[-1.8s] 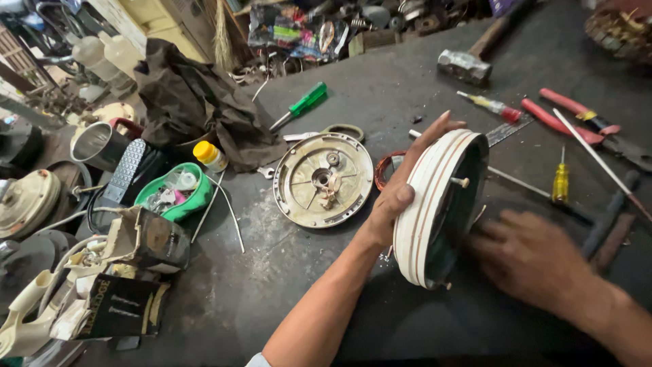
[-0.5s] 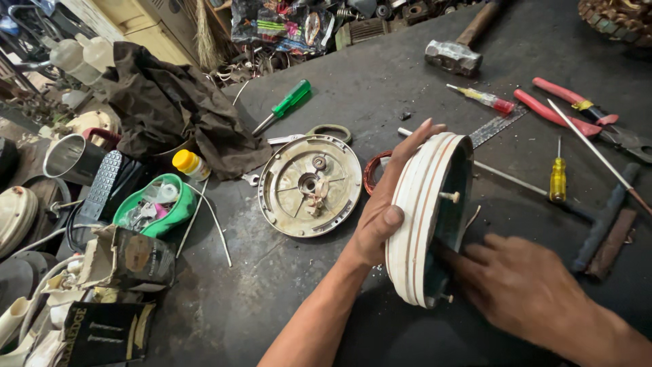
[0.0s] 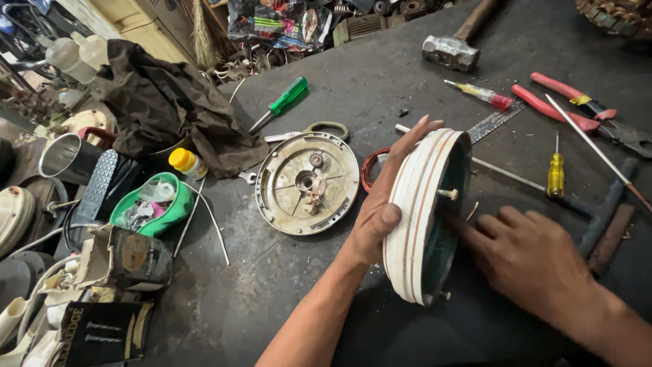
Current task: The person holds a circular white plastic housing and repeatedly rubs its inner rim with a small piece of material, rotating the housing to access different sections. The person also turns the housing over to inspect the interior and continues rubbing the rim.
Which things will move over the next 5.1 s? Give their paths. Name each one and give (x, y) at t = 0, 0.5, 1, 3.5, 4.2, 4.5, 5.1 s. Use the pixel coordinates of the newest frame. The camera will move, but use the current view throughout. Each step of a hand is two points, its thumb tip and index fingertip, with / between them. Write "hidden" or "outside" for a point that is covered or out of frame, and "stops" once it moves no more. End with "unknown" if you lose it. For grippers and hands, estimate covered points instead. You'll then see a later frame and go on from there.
round white housing with copper stripes: (428, 216) (440, 224) (431, 227) (423, 255) (417, 256) (420, 253) (423, 254)
small dark piece of sandpaper: (452, 221) (451, 235) (449, 251) hidden (498, 230) (500, 259) hidden
left hand: (396, 213)/(424, 121) (407, 235)/(443, 134) (392, 223)/(434, 139) (402, 206)/(432, 177) (368, 220)/(436, 143) (371, 219)/(433, 142) (376, 228)/(441, 144)
right hand: (484, 264)/(459, 223) (469, 302)/(447, 274) (470, 291)/(449, 257) unknown

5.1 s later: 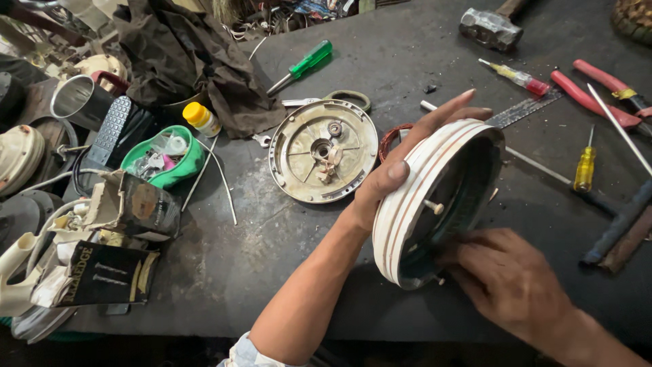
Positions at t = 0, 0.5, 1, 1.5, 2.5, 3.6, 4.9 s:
round white housing with copper stripes: (439, 204) (441, 206) (440, 206) (443, 207) (433, 210) (447, 172) (460, 185)
small dark piece of sandpaper: hidden hidden hidden hidden (455, 247) (516, 209) hidden
left hand: (399, 169)/(466, 102) (402, 178)/(471, 106) (398, 180)/(468, 107) (404, 182)/(471, 109) (383, 189)/(466, 130) (407, 169)/(414, 97) (438, 222)/(464, 164)
right hand: (453, 273)/(444, 253) (442, 272)/(434, 254) (446, 265)/(434, 245) (448, 266)/(440, 251) (463, 249)/(453, 237) (522, 219)/(506, 198) (470, 273)/(458, 239)

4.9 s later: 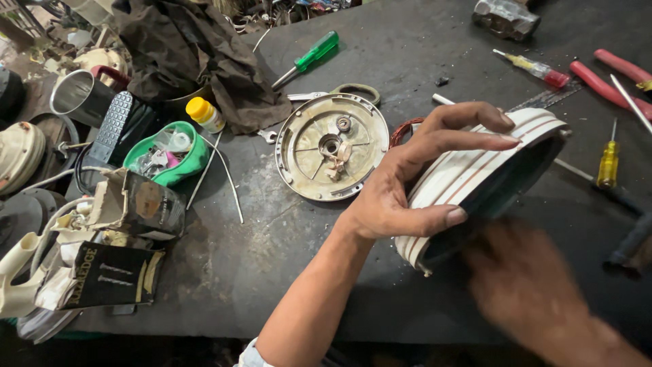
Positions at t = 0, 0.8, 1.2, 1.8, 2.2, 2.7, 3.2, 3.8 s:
round white housing with copper stripes: (479, 189) (468, 192) (467, 202) (463, 211) (460, 210) (458, 208) (453, 207) (452, 206)
left hand: (455, 228)/(483, 166) (443, 226)/(476, 161) (428, 234)/(482, 163) (430, 251)/(477, 196) (427, 245)/(474, 193) (428, 242)/(475, 188) (428, 240)/(480, 184) (430, 239)/(475, 184)
right hand: (480, 277)/(467, 242) (462, 295)/(448, 253) (449, 305)/(433, 251) (434, 320)/(424, 262) (442, 323)/(422, 266) (454, 308)/(438, 263) (475, 269)/(464, 254) (444, 276)/(437, 257)

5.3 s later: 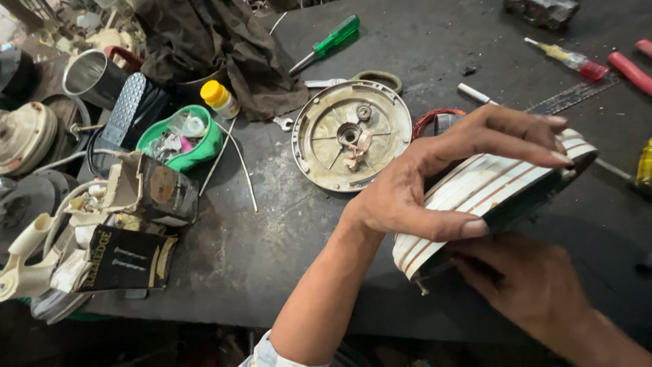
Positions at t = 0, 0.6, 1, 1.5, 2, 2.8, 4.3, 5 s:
left hand: (470, 235)/(529, 178) (468, 231)/(515, 177) (471, 233)/(517, 176) (472, 232)/(516, 173) (467, 228)/(512, 170) unknown
right hand: (465, 264)/(466, 243) (479, 252)/(480, 228) (474, 260)/(475, 233) (491, 256)/(493, 229) (498, 280)/(468, 244) (486, 266)/(487, 242) (486, 273)/(472, 245) (500, 266)/(494, 250)

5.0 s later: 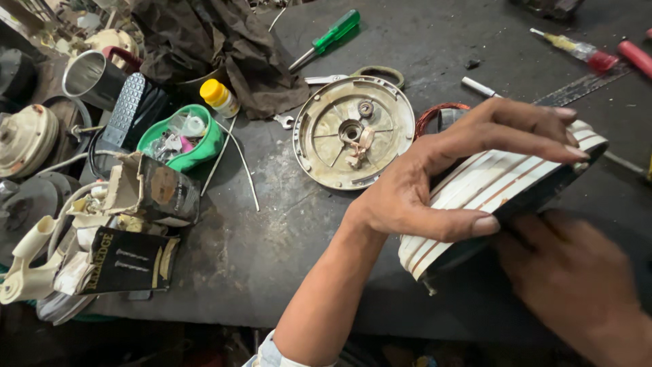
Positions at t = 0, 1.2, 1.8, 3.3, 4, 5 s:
round white housing with copper stripes: (501, 198) (530, 206) (536, 206) (500, 201) (513, 202) (539, 193)
small dark piece of sandpaper: hidden hidden hidden (476, 255) (544, 222) (510, 229)
left hand: (480, 234)/(538, 176) (489, 250)/(549, 190) (483, 246)/(550, 184) (480, 229)/(544, 136) (490, 221)/(539, 108) (534, 223)/(546, 77)
right hand: (505, 263)/(498, 247) (481, 290)/(470, 269) (508, 286)/(488, 258) (494, 277)/(479, 259) (541, 232)/(542, 207) (501, 237)/(488, 216)

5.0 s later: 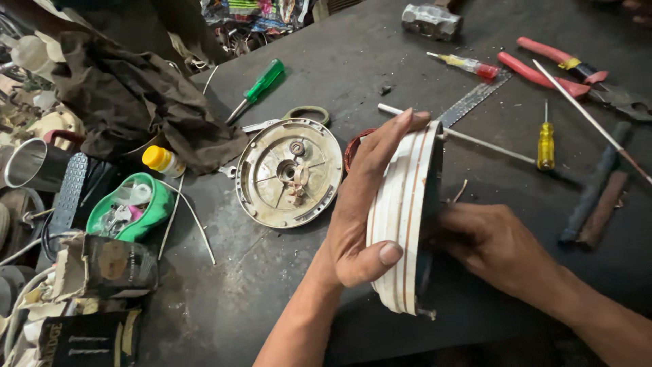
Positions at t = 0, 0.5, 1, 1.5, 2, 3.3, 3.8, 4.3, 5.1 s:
round white housing with copper stripes: (407, 217) (411, 218) (413, 220) (421, 219) (421, 224) (384, 253) (372, 260) (366, 271) (356, 281)
small dark piece of sandpaper: (440, 239) hidden hidden hidden hidden (421, 240) (420, 241) (422, 248) (414, 261)
left hand: (396, 248)/(404, 115) (398, 251)/(409, 120) (399, 256)/(417, 132) (407, 263)/(428, 144) (411, 269)/(433, 150) (318, 209)/(400, 136) (328, 193)/(423, 158) (339, 195)/(431, 194) (339, 210)/(423, 217)
right hand: (435, 248)/(420, 229) (439, 253)/(422, 232) (436, 255)/(414, 244) (448, 248)/(431, 235) (440, 263)/(419, 252) (450, 260)/(422, 242) (449, 265)/(418, 244) (447, 280)/(423, 258) (435, 296)/(403, 275)

